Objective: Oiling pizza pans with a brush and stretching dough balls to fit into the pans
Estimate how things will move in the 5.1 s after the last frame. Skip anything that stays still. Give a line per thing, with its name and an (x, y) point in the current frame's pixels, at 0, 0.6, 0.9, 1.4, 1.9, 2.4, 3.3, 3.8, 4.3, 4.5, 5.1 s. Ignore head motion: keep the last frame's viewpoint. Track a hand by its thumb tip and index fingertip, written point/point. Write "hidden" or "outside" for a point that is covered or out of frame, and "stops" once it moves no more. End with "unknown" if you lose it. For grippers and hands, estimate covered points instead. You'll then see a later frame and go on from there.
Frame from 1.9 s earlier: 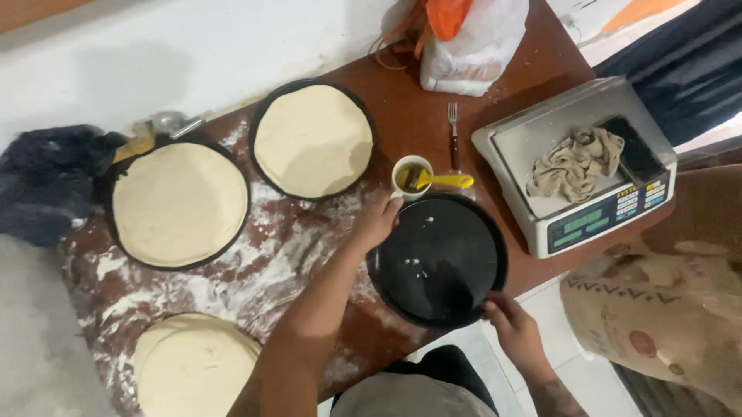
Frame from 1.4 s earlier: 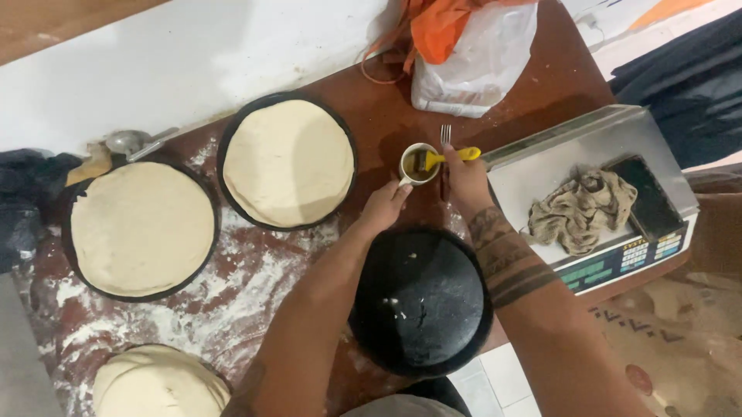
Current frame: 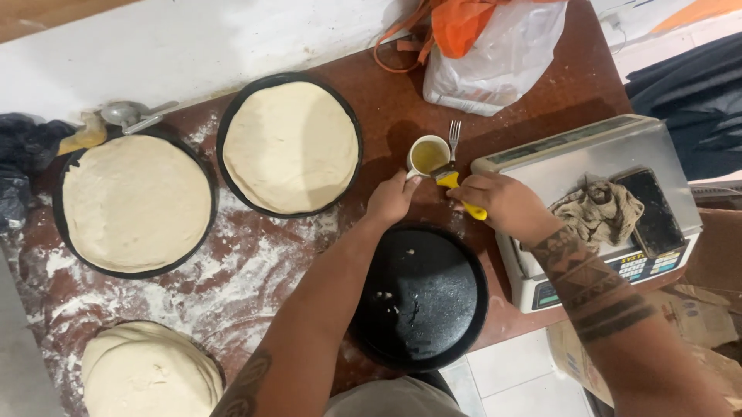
yellow-handled brush: (459, 191) (491, 164) (499, 177) (459, 275) (426, 260) (387, 278) (370, 309) (407, 352) (364, 275) (436, 253) (502, 314)
round black pizza pan: (415, 297) (415, 297) (415, 297) (404, 295) (406, 293) (408, 292) (411, 285) (412, 285) (412, 281) stops
left hand: (420, 176)/(410, 185) (419, 177)/(411, 185) (420, 176)/(410, 184) (349, 265)/(339, 266) (343, 265)/(338, 267) (347, 261)/(339, 269) (348, 255)/(336, 267) (349, 254)/(338, 265) (347, 261)/(335, 263) (349, 260)/(339, 264) (320, 280)/(318, 291)
right hand: (461, 206)/(455, 194) (485, 170)/(482, 165) (516, 174)/(508, 178) (468, 273)/(463, 272) (428, 275)/(428, 273) (404, 292)/(396, 281) (377, 305)/(381, 303) (412, 343)/(418, 336) (368, 275)/(371, 265) (432, 269)/(435, 258) (506, 347)/(497, 309)

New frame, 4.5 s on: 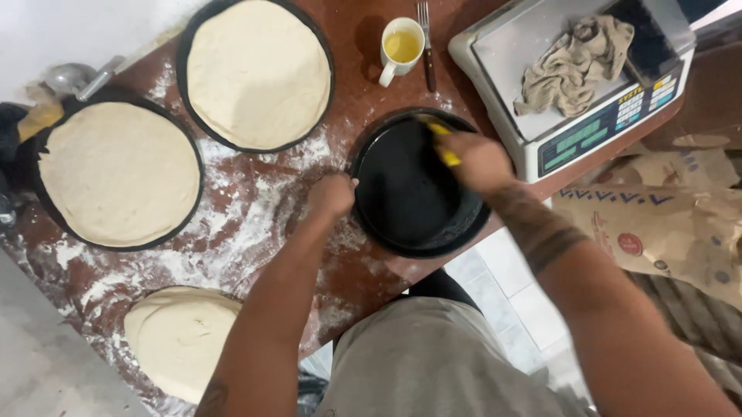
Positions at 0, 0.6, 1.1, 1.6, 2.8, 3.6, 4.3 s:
yellow-handled brush: (441, 139) (518, 157) (549, 24) (545, 54) stops
flat round of pizza dough: (182, 343) (182, 343) (182, 343) (182, 343) (197, 345) stops
left hand: (357, 180)/(348, 190) (335, 200)/(335, 215) (318, 314)/(319, 319) (343, 362)/(346, 365) (165, 350)/(157, 351) (184, 367)/(177, 363) (212, 396)/(201, 386)
right hand: (440, 163)/(441, 151) (530, 197)/(513, 169) (541, 66)/(540, 62) (480, 146)/(484, 138) (184, 318)/(176, 314) (226, 329)/(216, 323) (242, 347)/(232, 342)

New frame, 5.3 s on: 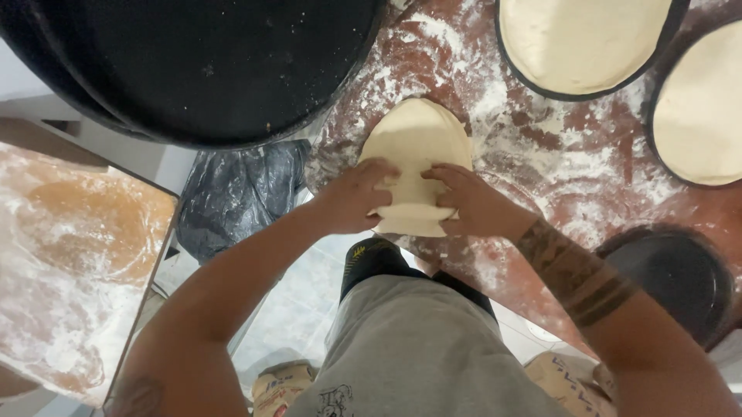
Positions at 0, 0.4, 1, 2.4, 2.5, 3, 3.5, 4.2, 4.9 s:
flat round of pizza dough: (414, 171) (410, 220) (425, 328) (645, 357) (663, 328) (611, 325) (586, 303) (605, 309) (682, 312)
left hand: (382, 216)/(385, 201) (369, 285)/(384, 265) (403, 372)/(403, 364) (727, 370)/(733, 331) (728, 376)/outside (658, 302)/(641, 250) (560, 315)/(588, 278) (718, 316)/(738, 314) (617, 330)/(616, 289)
right hand: (434, 226)/(435, 205) (452, 308)/(429, 278) (485, 377)/(475, 368) (655, 323)/(597, 290) (692, 299)/(632, 270) (685, 339)/(698, 312) (684, 367)/(691, 329) (690, 301)/(671, 253) (729, 315)/(660, 263)

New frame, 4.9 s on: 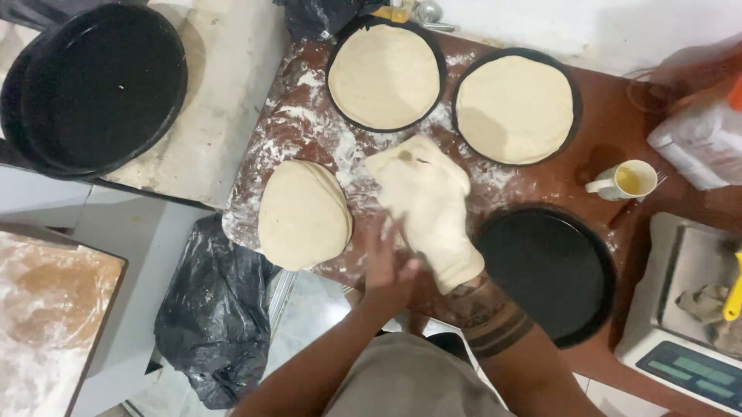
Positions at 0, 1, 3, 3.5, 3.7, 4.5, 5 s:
flat round of pizza dough: (427, 208) (401, 205) (405, 266) (421, 261) (446, 285) (611, 308) (547, 270)
left hand: (419, 252)/(402, 217) (397, 203)/(389, 171) (484, 248)/(459, 227) (396, 209)/(390, 232) (388, 242)/(395, 260) (544, 262)/(553, 252) (520, 295)/(492, 297)
right hand: (408, 180)/(388, 174) (450, 212)/(445, 194) (444, 263)/(447, 260) (454, 299)/(455, 283) (504, 328)/(505, 305) (684, 413)/(695, 376) (553, 348)/(542, 352)

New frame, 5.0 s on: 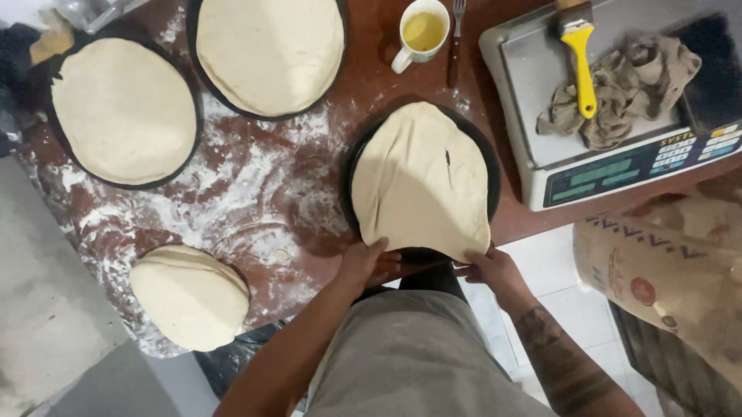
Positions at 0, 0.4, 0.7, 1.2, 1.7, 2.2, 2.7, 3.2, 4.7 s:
left hand: (399, 240)/(391, 244) (410, 262)/(411, 233) (417, 254)/(423, 236) (409, 250)/(407, 228) (367, 177)/(353, 173) (394, 245)/(394, 234) (405, 236)/(403, 223) (403, 262)/(403, 252) (417, 159)/(419, 138)
right hand: (467, 252)/(466, 254) (443, 259)/(443, 240) (464, 255)/(462, 236) (467, 260)/(474, 249) (411, 243)/(409, 227) (418, 252)/(417, 235) (423, 231)/(425, 226) (428, 264)/(426, 251) (426, 152)/(431, 139)

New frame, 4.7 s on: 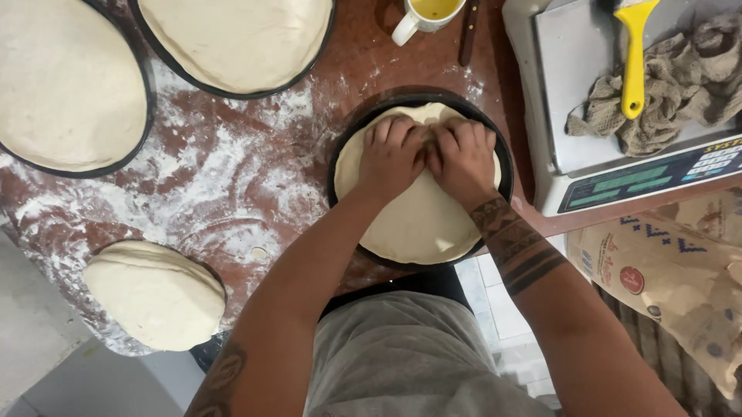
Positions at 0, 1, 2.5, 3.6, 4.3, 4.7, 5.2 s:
left hand: (419, 149)/(423, 127) (389, 178)/(369, 141) (441, 198)/(459, 161) (461, 165)/(456, 170) (469, 150)/(472, 140) (410, 156)/(417, 132) (352, 217)/(351, 193)
right hand: (431, 144)/(439, 129) (390, 152)/(381, 127) (474, 208)/(482, 163) (464, 193)/(469, 180) (489, 180)/(503, 151) (462, 191)/(493, 155) (505, 208)/(505, 186)

